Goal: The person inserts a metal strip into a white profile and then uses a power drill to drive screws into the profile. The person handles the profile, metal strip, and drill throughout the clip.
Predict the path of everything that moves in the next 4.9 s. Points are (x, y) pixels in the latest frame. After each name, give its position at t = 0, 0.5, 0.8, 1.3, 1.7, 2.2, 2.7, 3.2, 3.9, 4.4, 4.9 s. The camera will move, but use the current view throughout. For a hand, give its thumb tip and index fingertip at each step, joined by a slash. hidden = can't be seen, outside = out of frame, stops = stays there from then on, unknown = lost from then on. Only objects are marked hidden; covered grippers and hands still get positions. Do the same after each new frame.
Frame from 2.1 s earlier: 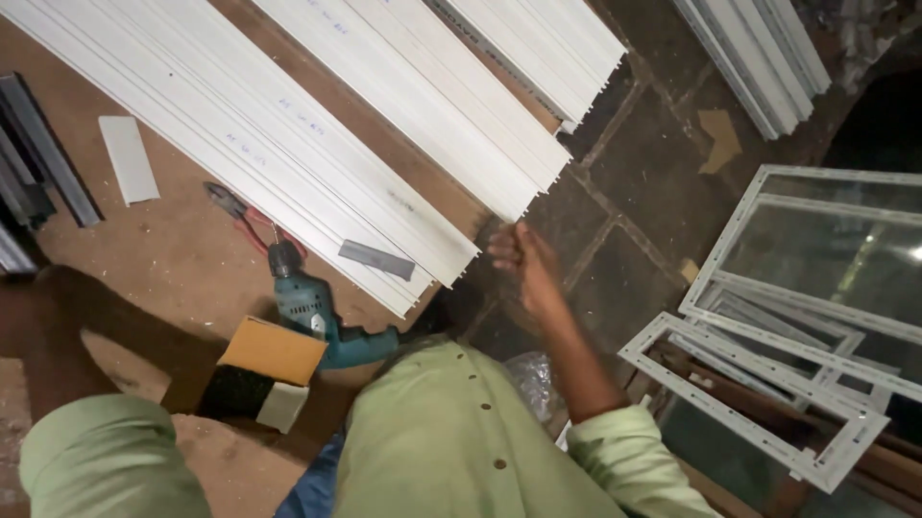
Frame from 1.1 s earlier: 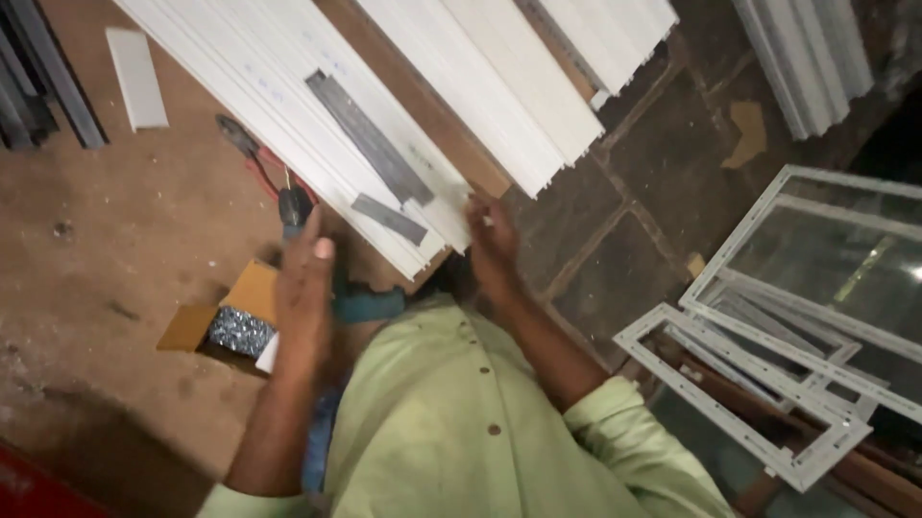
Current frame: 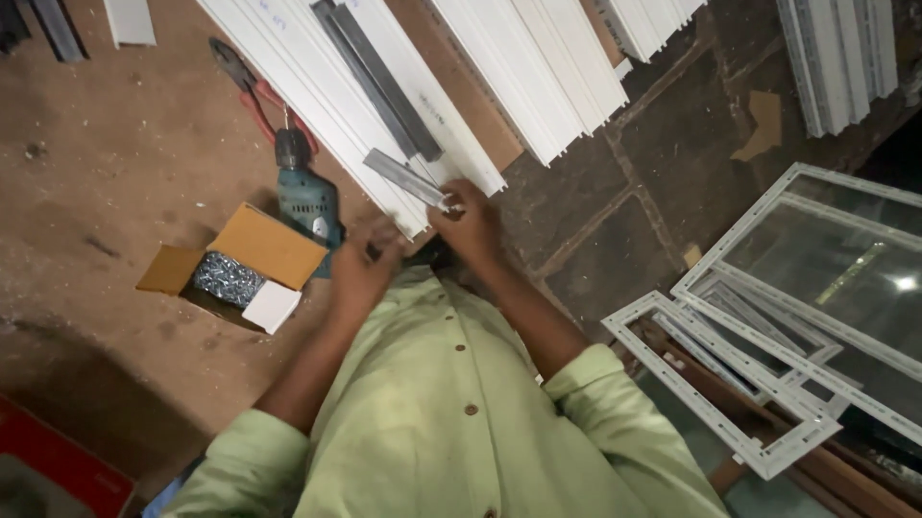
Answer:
short grey metal strip: (409, 181) (452, 222) (463, 247) (445, 242) (442, 239) (446, 230) (452, 234) (443, 229) stops
white grooved profile: (317, 104) (317, 104) (324, 98) (312, 87) (303, 84) (308, 75) (308, 71) (307, 77) (305, 80) (312, 89) (315, 93)
left hand: (401, 241)/(391, 221) (382, 192)/(375, 160) (380, 187)/(381, 159) (369, 189)/(369, 162) (361, 189)/(360, 160) (372, 184)/(367, 151) (374, 186)/(368, 154) (375, 190)/(367, 157) (374, 195)/(362, 163) stops
right hand: (430, 209)/(442, 189) (481, 244)/(487, 227) (484, 267)/(488, 255) (472, 264)/(474, 251) (467, 260)/(471, 247) (474, 252)/(478, 240) (472, 249)/(476, 236) (472, 246)/(474, 233) stops

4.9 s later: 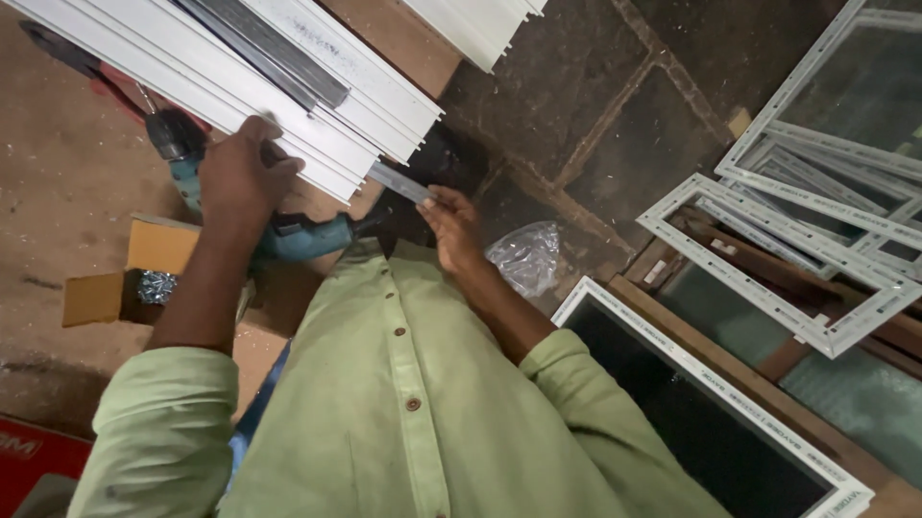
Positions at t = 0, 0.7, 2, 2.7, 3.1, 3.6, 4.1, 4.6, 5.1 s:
short grey metal strip: (401, 184) (399, 190) (403, 212) (395, 212) (403, 208) (400, 211) (356, 216) (355, 223) (355, 230)
white grooved profile: (194, 66) (203, 62) (235, 115) (227, 119) (232, 121) (230, 112) (248, 87) (211, 81) (223, 86)
left hand: (300, 166)/(275, 136) (300, 168)/(271, 137) (307, 195)/(281, 172) (304, 201)/(258, 172) (304, 202)/(254, 174) (302, 208)/(263, 155) (308, 233)/(317, 170) (272, 246)/(278, 183) (295, 250)/(295, 187)
right hand: (426, 192)/(427, 178) (421, 199)/(418, 177) (416, 219)/(408, 208) (407, 222)/(394, 205) (406, 209)/(401, 198) (414, 219)/(399, 215) (376, 236)/(351, 229) (326, 261)/(301, 262) (343, 239)/(318, 252)

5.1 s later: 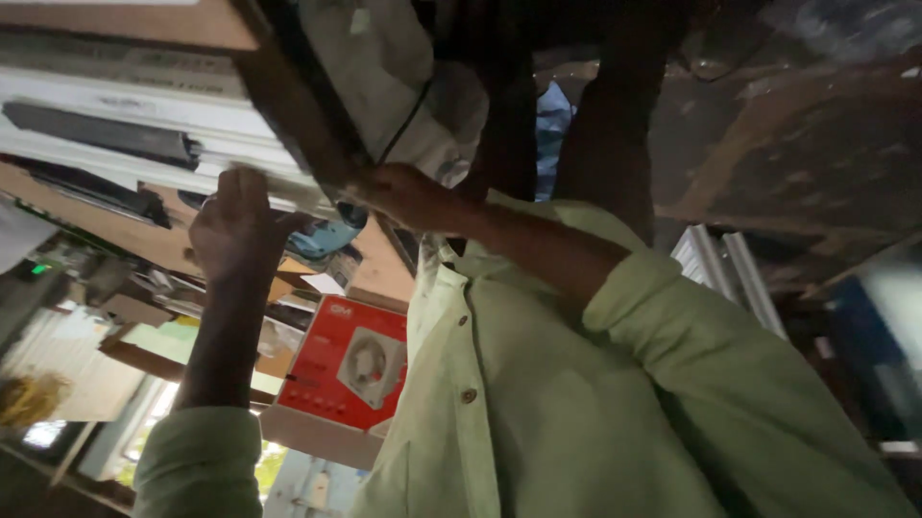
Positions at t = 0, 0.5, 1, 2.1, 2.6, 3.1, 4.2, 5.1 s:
short grey metal strip: (370, 167) (374, 174) (373, 165) (354, 170) hidden hidden (365, 100) (336, 46)
white grooved profile: (130, 167) (179, 168) (206, 161) (237, 158) (224, 156) (99, 188) (96, 178) (46, 182)
left hand: (313, 225)/(259, 186) (328, 213)/(273, 164) (337, 205)/(273, 155) (339, 188)/(277, 144) (328, 182)/(281, 144) (239, 163)/(226, 159) (286, 177)/(250, 129) (286, 148)/(244, 94)
right hand: (355, 189)/(354, 200) (376, 145)/(367, 145) (346, 133)/(343, 139) (348, 174)/(352, 156) (328, 173)/(328, 156) (337, 151)/(335, 141) (423, 121)/(427, 107) (373, 61)/(374, 43)

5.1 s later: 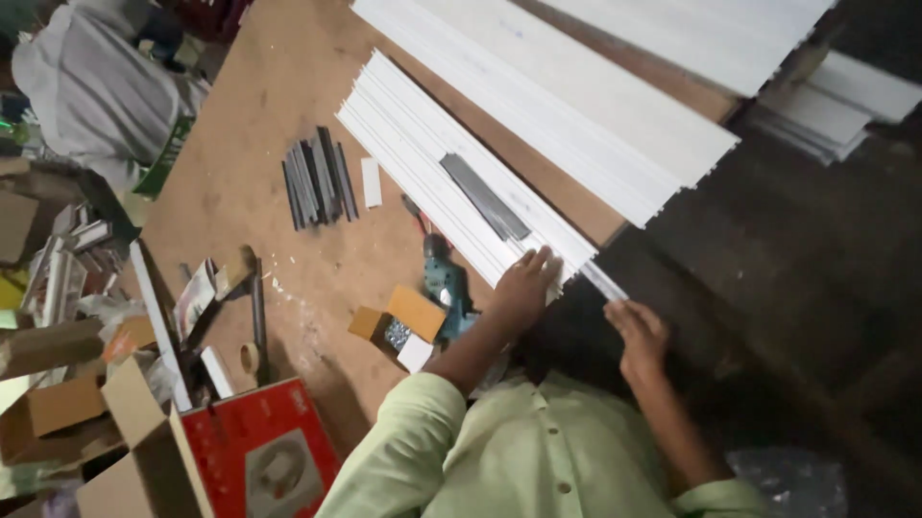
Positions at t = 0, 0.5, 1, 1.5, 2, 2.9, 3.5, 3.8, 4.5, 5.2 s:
short grey metal strip: (604, 282) (588, 268) hidden hidden hidden (608, 272) (622, 282) (623, 284) (605, 270) hidden
left hand: (540, 287)/(558, 257) (540, 283)/(558, 254) (548, 281)/(560, 251) (533, 325)/(546, 284) (509, 445)/(504, 415) (536, 430)/(533, 403) (532, 435)/(530, 415) (530, 431)/(528, 411) (520, 446)/(520, 428) (516, 439)/(515, 425)
right hand: (618, 300)/(618, 296) (590, 271)/(588, 266) (584, 257)/(580, 252) (580, 254)/(576, 247) (592, 260)/(589, 253) (611, 276)/(607, 270) (640, 300)/(639, 296) (647, 304)/(646, 299) (610, 272)/(606, 265) (598, 260)/(594, 252)

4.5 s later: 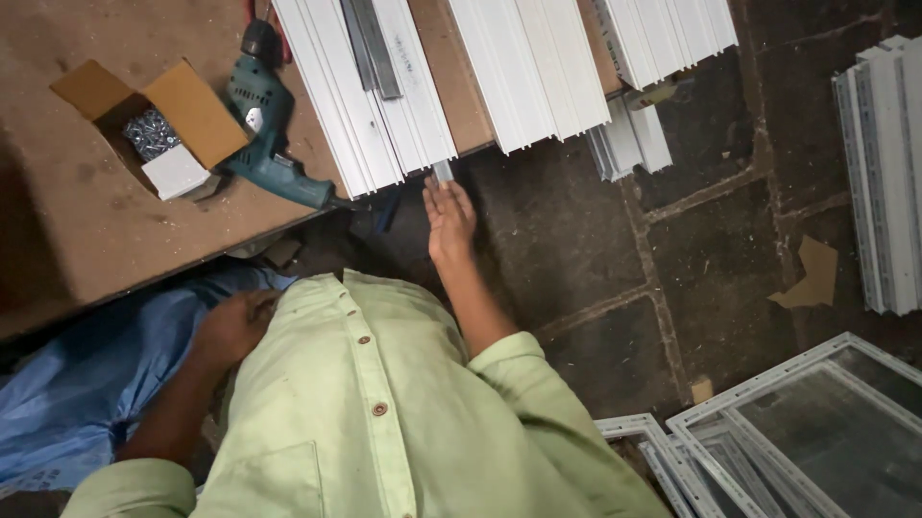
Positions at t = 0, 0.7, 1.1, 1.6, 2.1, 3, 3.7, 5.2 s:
short grey metal strip: (442, 173) hidden hidden hidden hidden (561, 147) (535, 73) (541, 82)
teal power drill: (259, 112) (259, 112) (259, 112) (259, 112) (259, 112) (259, 112) (259, 112) (312, 129)
left hand: (272, 312)/(277, 295) (268, 304)/(272, 291) (266, 309)/(271, 294) (271, 304)/(276, 284) (273, 304)/(279, 288) (264, 296)/(267, 272) (169, 135)/(173, 132) (157, 132)/(168, 122)
right hand: (446, 177)/(444, 169) (441, 159)/(439, 151) (438, 152)/(435, 146) (438, 156)/(434, 143) (440, 153)/(440, 148) (571, 182)/(580, 186) (473, 130)/(479, 118) (347, 209)/(367, 137)

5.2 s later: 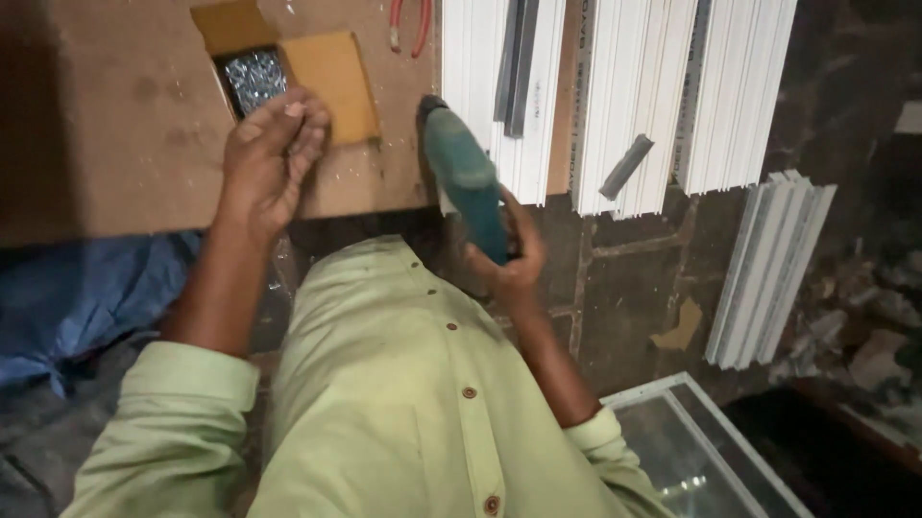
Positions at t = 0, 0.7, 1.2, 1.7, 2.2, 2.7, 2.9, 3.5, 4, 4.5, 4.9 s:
teal power drill: (461, 165) (577, 291) (559, 305) (558, 322) (563, 284) (548, 225) (546, 198) (529, 137) (514, 120) (512, 108) (516, 109)
small metal screw: hidden hidden hidden (462, 227) (476, 183) (481, 139) (484, 124) hidden hidden hidden hidden
left hand: (295, 107)/(302, 96) (463, 187)/(463, 186) (449, 224)/(455, 218) (457, 222)/(457, 225) (474, 168)/(473, 180) (482, 175)/(484, 200) (451, 217)/(448, 234) (580, 185)/(573, 141) (591, 156)/(578, 135) (589, 142)/(575, 113) (595, 143)/(578, 115)
right hand: (467, 248)/(506, 189) (576, 346)/(595, 306) (562, 361)/(573, 323) (566, 377)/(592, 322) (568, 347)/(587, 305) (547, 287)/(598, 257) (547, 254)/(600, 220) (552, 236)/(590, 169) (571, 243)/(593, 180) (586, 226)/(599, 163) (594, 218)/(598, 150)

